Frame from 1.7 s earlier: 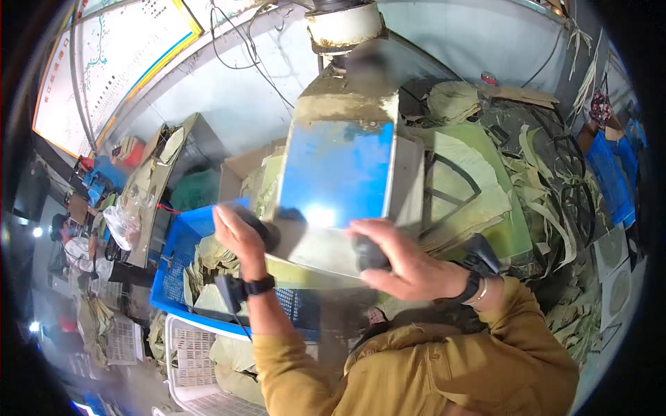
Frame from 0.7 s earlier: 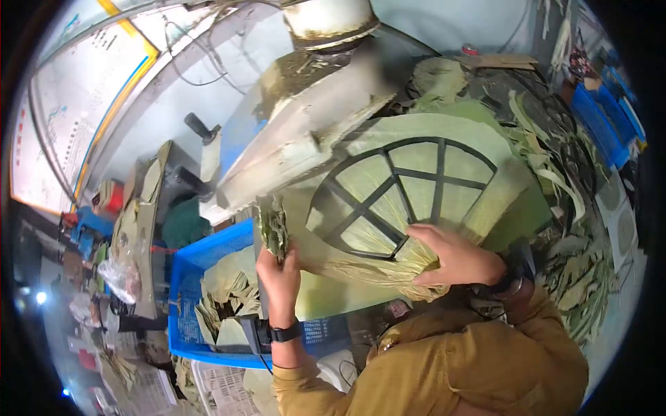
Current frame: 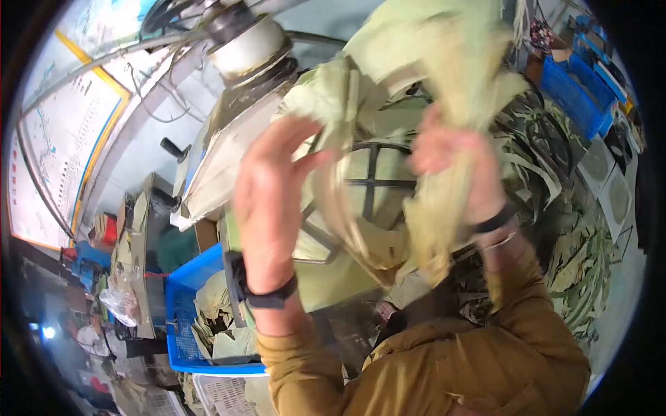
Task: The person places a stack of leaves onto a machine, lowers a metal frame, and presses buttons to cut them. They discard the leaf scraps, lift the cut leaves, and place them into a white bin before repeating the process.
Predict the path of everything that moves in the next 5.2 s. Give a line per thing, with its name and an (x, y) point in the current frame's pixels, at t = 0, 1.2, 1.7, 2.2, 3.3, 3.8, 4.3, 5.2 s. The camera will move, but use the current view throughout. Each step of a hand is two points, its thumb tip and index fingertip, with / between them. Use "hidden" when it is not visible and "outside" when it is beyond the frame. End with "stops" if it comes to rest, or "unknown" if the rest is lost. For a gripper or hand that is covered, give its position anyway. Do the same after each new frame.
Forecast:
double fan-shaped metal cutting die: (359, 192) (359, 192) (359, 192) (359, 192) (331, 228) (414, 139) (415, 129) (391, 164)
bunch of leaf scraps: (427, 94) (571, 183) (619, 199) hidden hidden hidden hidden hidden
stack of fan-shaped cut leaves: (362, 198) (362, 198) (362, 198) (362, 198) (334, 246) (354, 245) (360, 244) (389, 232)
left hand: (276, 159)/(298, 131) (603, 265)/(613, 233) (487, 254)/(483, 240) (352, 280)/(333, 268) (314, 319)/(299, 304) (290, 313)/(285, 314) (314, 303)/(315, 301) (379, 280)/(383, 277)
right hand: (453, 141)/(430, 121) (588, 262)/(580, 226) unknown

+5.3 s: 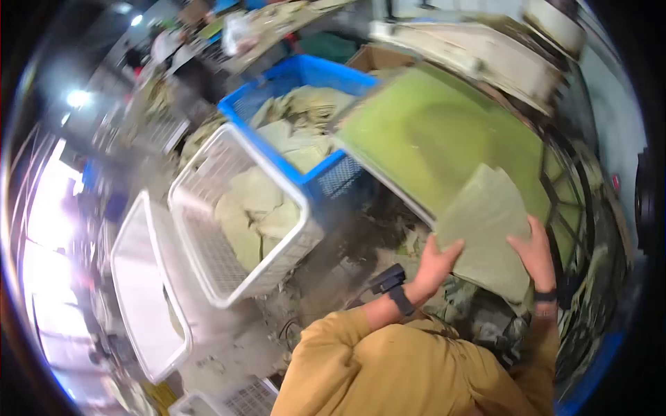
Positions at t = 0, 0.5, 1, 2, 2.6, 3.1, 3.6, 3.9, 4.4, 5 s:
stack of fan-shaped cut leaves: (487, 231) (299, 276) (163, 301) (148, 296) (161, 325) (161, 325) hidden hidden hidden hidden
left hand: (460, 242)/(455, 230) (257, 298)/(259, 289) (166, 329)/(167, 319) (163, 295)/(162, 297) (87, 312)/(86, 311) outside outside outside outside outside
right hand: (513, 241)/(525, 217) (326, 275)/(333, 246) (166, 286)/(166, 264) (159, 289)/(153, 284) (163, 284)/(163, 282) (165, 288)/(164, 283) outside outside outside outside

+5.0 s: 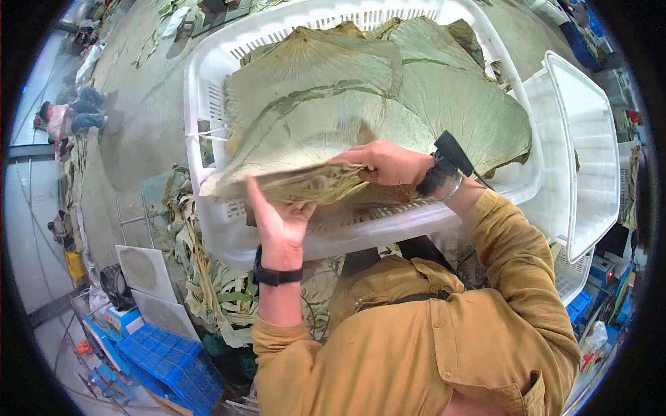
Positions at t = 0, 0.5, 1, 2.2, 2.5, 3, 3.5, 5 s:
stack of dried lotus leaves: (317, 146) (324, 149) (324, 150) (595, 358) hidden outside outside hidden
left hand: (251, 178)/(284, 171) (296, 183)/(304, 182) (278, 179)/(281, 176) (559, 375)/(576, 368) (563, 408)/(568, 401) outside outside unknown
right hand: (364, 176)/(333, 162) (358, 190)/(334, 183) (358, 186)/(336, 171) (551, 409)/(559, 404) unknown

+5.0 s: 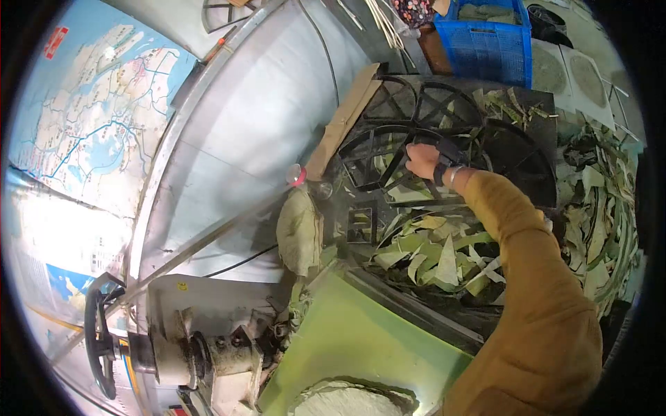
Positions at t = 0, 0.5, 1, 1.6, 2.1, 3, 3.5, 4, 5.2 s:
single fan-shaped metal cutting die: (515, 161) (515, 161) (504, 160) outside outside outside outside stops
small rectangular metal cutting die: (360, 225) (360, 225) (360, 225) (360, 225) (360, 225) (360, 225) (360, 225) (355, 225) (354, 411)

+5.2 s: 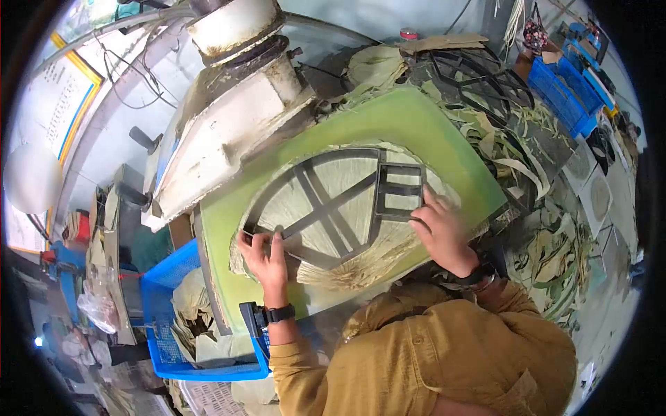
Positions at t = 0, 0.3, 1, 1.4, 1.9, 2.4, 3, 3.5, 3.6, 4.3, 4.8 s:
blue and white press swing arm: (219, 135) (219, 135) (222, 141) (231, 178) (304, 172) (312, 180) (278, 193) (260, 104) stops
ring of leaf scraps: hidden hidden hidden hidden hidden hidden hidden (314, 273) (311, 273) (405, 191) (589, 162)
left hand: (277, 236)/(270, 237) (232, 239)/(216, 228) (121, 192)/(123, 196) (126, 265)/(121, 265) (225, 297)/(245, 290) (247, 297)/(259, 284) (165, 285)/(184, 277) (248, 294)/(258, 287) (246, 268)/(258, 266) (339, 194)/(361, 193) (422, 230)/(417, 211)
right hand: (416, 225)/(419, 215) (412, 232)/(411, 204) (420, 280)/(420, 267) (382, 315)/(375, 294) (445, 207)/(424, 220) (432, 213)/(419, 222) (344, 311)/(319, 260) (355, 275)/(349, 237) (348, 293)/(341, 248) (359, 288)/(360, 253) (623, 206)/(617, 194)

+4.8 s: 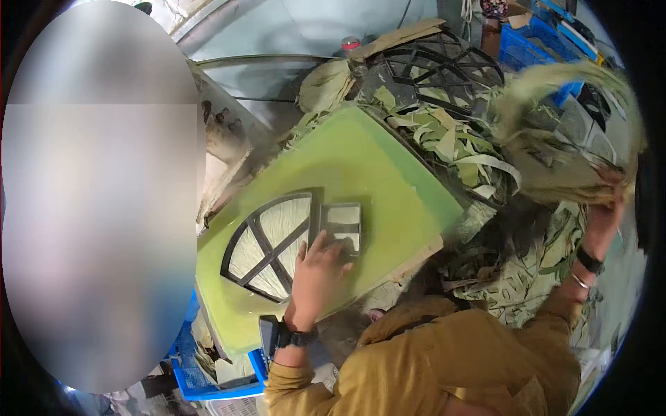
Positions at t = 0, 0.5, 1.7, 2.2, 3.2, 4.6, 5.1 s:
stack of dried lotus leaves: (271, 246) (271, 246) (271, 246) (261, 287) (285, 357) outside outside
single fan-shaped metal cutting die: (268, 248) (268, 248) (268, 248) (289, 282) (254, 235) (196, 278) hidden
small rectangular metal cutting die: (341, 229) (340, 228) (326, 164) (322, 161) (322, 161) (322, 161) hidden
small stack of square cut leaves: (341, 224) (341, 224) (341, 224) (341, 224) (341, 224) (166, 323) hidden
left hand: (349, 266)/(342, 248) (362, 256)/(352, 241) (289, 305)/(278, 300) (286, 337)/(257, 318) (275, 392)/(274, 384) outside outside
right hand: (618, 190)/(609, 174) (545, 160)/(543, 151) (315, 171)/(317, 157) (275, 294)/(269, 285) (267, 239)/(254, 231) (168, 326)/(166, 323) (169, 319)/(172, 318)

